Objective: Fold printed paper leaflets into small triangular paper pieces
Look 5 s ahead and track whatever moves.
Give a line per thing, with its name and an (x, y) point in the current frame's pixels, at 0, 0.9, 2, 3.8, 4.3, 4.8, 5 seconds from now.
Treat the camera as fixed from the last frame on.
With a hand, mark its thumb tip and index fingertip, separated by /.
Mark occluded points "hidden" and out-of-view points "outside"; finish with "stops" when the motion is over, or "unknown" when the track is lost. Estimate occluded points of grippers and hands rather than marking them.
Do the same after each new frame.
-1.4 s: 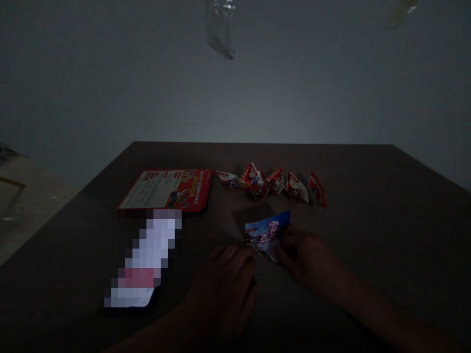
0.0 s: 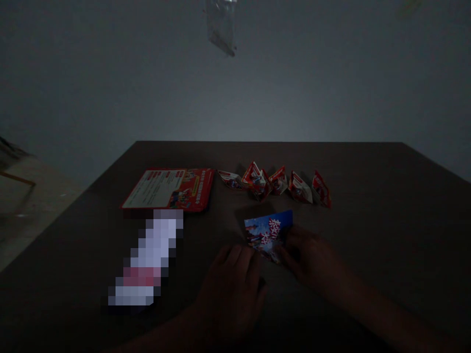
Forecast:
blue and red printed paper leaflet: (269, 234) (268, 233) (274, 242) (270, 282) (267, 273) (265, 250) (262, 250)
left hand: (263, 284)/(265, 260) (268, 290)/(269, 261) (259, 277)/(260, 271) (249, 263)/(255, 255) (252, 276)/(257, 266) (248, 263)/(245, 263) (248, 260)/(242, 259)
right hand: (282, 248)/(285, 261) (274, 255)/(287, 261) (308, 278)/(306, 265) (307, 273)/(292, 267) (285, 285)/(269, 273) (282, 267)/(266, 260) (281, 264)/(270, 260)

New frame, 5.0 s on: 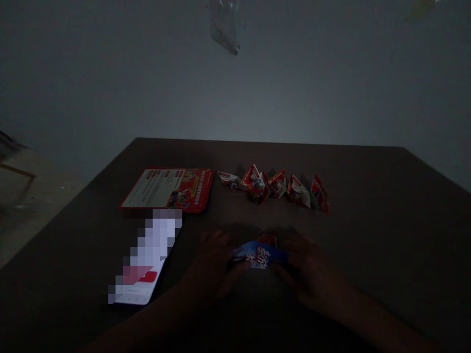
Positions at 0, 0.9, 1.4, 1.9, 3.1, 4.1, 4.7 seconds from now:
blue and red printed paper leaflet: (259, 253) (257, 248) (255, 250) (257, 250) (262, 248) (260, 235) (259, 235)
left hand: (245, 263)/(239, 261) (248, 262)/(235, 258) (232, 263)/(230, 259) (233, 263)/(232, 259) (234, 266)/(251, 245) (246, 250)/(252, 245) (240, 253)/(246, 250)
right hand: (277, 268)/(267, 264) (269, 261)/(281, 266) (284, 265)/(287, 271) (284, 264)/(285, 262) (283, 251)/(274, 241) (261, 280)/(252, 268) (267, 251)/(265, 255)

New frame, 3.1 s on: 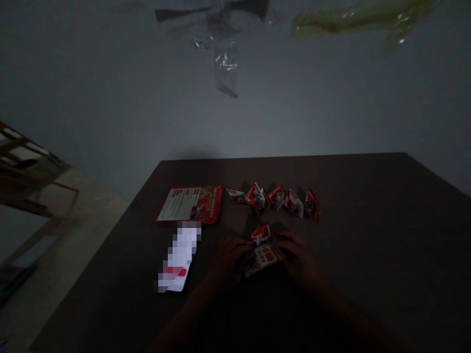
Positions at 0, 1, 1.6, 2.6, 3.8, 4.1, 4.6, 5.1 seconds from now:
blue and red printed paper leaflet: (262, 251) (261, 241) (260, 241) (261, 240) (265, 245) (267, 245) (268, 263) (268, 257)
left hand: (242, 265)/(253, 249) (250, 253)/(255, 249) (245, 255)/(250, 253) (250, 254)/(254, 253) (249, 254)/(257, 252) (248, 253)/(257, 251) (252, 256)/(262, 257) (268, 281)/(269, 253)
right hand: (278, 253)/(272, 245) (261, 275)/(254, 266) (266, 254)/(265, 257) (265, 249)/(267, 254) (265, 258)/(270, 242) (281, 264)/(283, 249) (280, 249)/(281, 232) (280, 252)/(281, 251)

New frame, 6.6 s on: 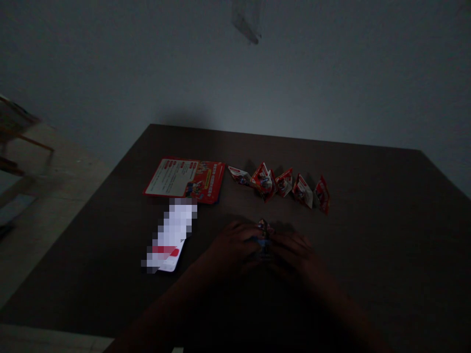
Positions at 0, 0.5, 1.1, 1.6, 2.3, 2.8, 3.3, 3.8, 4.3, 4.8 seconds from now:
blue and red printed paper leaflet: (263, 240) (264, 237) (262, 233) (263, 238) (262, 242) (261, 241) (263, 242) (268, 236) (264, 233) (275, 250)
left hand: (261, 262)/(265, 250) (260, 251)/(263, 245) (260, 248)/(260, 246) (263, 244)/(261, 239) (243, 239)/(234, 238) (235, 237)/(230, 236) (245, 240)/(244, 235) (259, 244)/(266, 238) (254, 237)/(256, 231) (251, 252)/(265, 227)
right hand: (272, 262)/(266, 246) (271, 259)/(264, 244) (272, 253)/(264, 245) (269, 245)/(266, 243) (286, 244)/(290, 249) (295, 249)/(292, 240) (283, 238)/(286, 239) (297, 234)/(295, 234) (280, 243)/(278, 236) (282, 230)/(274, 225)

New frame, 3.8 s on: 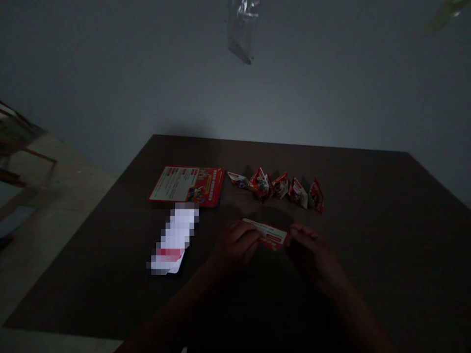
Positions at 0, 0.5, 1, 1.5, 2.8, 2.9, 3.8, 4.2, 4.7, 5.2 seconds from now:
blue and red printed paper leaflet: (265, 234) (261, 232) (271, 248) (264, 244) (261, 240) (262, 241) (267, 240) (266, 234) stops
left hand: (257, 242)/(263, 236) (252, 236)/(254, 230) (250, 250)/(262, 226) (263, 258)/(264, 247) (244, 244)/(233, 245) (242, 244)/(231, 243) (260, 255)/(262, 241) (260, 253)/(260, 240) (259, 251)/(261, 239) (259, 248)/(261, 238)
right hand: (291, 231)/(289, 232) (276, 240)/(274, 234) (277, 229)/(271, 225) (271, 266)/(261, 249) (282, 250)/(288, 253) (289, 250)/(293, 255) (288, 242)/(289, 245) (278, 240)/(283, 233) (276, 238)/(281, 231) (267, 238)/(271, 230)

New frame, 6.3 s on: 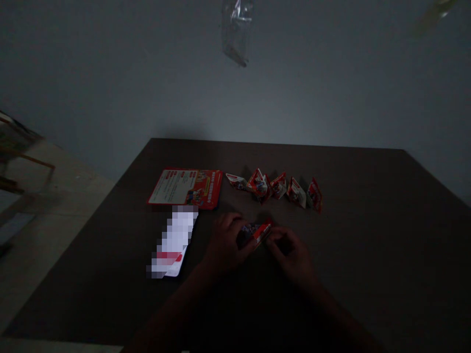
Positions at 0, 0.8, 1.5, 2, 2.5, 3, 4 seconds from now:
blue and red printed paper leaflet: (254, 234) (254, 233) (262, 234) (261, 232) (265, 229) (263, 224) (264, 223)
left hand: (255, 241)/(250, 223) (251, 242)/(249, 225) (253, 249)/(259, 243) (254, 254)/(261, 243) (246, 257)/(261, 247) (247, 247)/(256, 245) (246, 237)/(248, 231)
right hand: (268, 240)/(270, 233) (269, 240)/(270, 234) (269, 241)/(269, 234) (268, 242)/(268, 241) (277, 238)/(276, 236) (273, 240)/(272, 237) (259, 253)/(251, 245)

